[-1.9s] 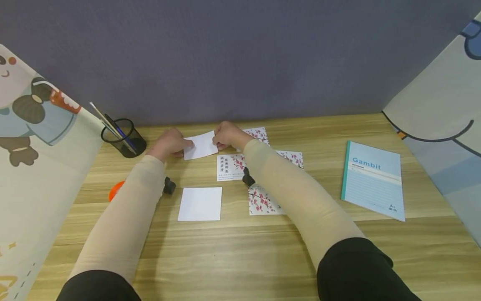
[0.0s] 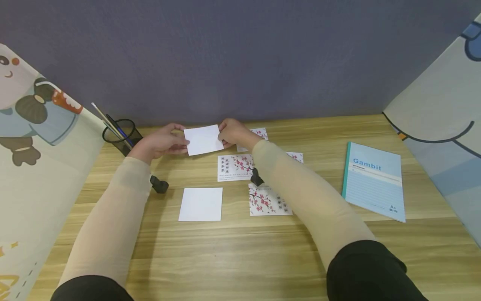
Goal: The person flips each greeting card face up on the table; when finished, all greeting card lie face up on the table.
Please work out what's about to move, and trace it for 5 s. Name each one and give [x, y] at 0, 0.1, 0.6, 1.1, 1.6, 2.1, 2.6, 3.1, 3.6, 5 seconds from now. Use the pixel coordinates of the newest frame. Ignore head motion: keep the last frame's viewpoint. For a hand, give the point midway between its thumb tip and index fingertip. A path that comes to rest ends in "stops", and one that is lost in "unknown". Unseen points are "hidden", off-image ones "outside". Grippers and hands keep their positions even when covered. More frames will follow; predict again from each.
plum blossom greeting card: [204, 140] [204, 140] [204, 134] [204, 129] [204, 125] [204, 127] [202, 129] [204, 131] [207, 134] [206, 138]
left hand: [187, 135] [187, 134] [188, 130] [187, 125] [188, 125] [187, 128] [189, 131] [189, 137] [191, 142] [191, 135]
right hand: [221, 135] [221, 134] [225, 129] [225, 125] [223, 123] [222, 124] [220, 125] [222, 127] stops

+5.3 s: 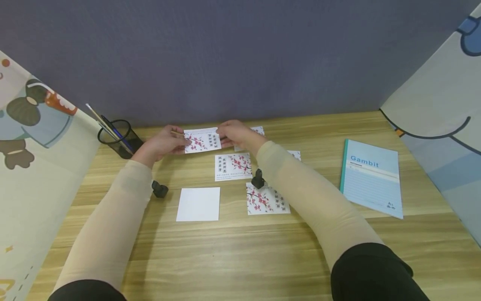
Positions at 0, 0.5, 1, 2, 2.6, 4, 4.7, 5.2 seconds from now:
left hand: [187, 137] [188, 140] [187, 142] [194, 191] [197, 202] [195, 206] [193, 203] [191, 195]
right hand: [218, 130] [217, 130] [218, 131] [211, 165] [216, 190] [218, 197] stops

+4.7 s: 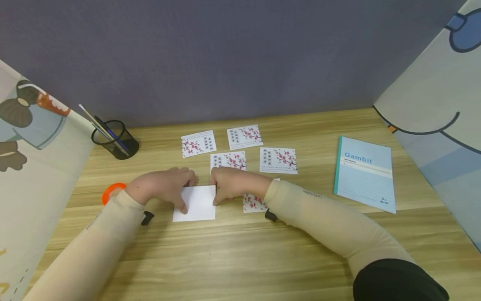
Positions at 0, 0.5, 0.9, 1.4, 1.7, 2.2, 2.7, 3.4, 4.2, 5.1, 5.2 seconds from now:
plum blossom greeting card: [195, 203] [194, 203] [195, 198] [197, 196] [196, 192] [198, 182] [198, 172] [203, 163] [206, 163] stops
left hand: [189, 202] [186, 195] [188, 190] [188, 189] [186, 184] [186, 177] [185, 171] [191, 169] [194, 176] [201, 180] [201, 172]
right hand: [215, 197] [215, 197] [214, 193] [215, 191] [216, 174] [218, 167] [219, 166] [221, 158] [225, 157] stops

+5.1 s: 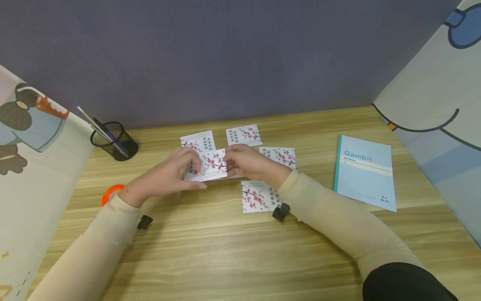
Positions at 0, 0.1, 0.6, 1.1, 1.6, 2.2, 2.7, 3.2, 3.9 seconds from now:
plum blossom greeting card: [206, 166] [206, 166] [203, 168] [202, 174] [202, 189] [202, 196] [201, 201] stops
left hand: [201, 181] [200, 173] [186, 152] [190, 162] [196, 179] [196, 187] [195, 192] stops
right hand: [224, 156] [224, 156] [221, 158] [219, 163] [216, 176] [217, 182] [218, 187] stops

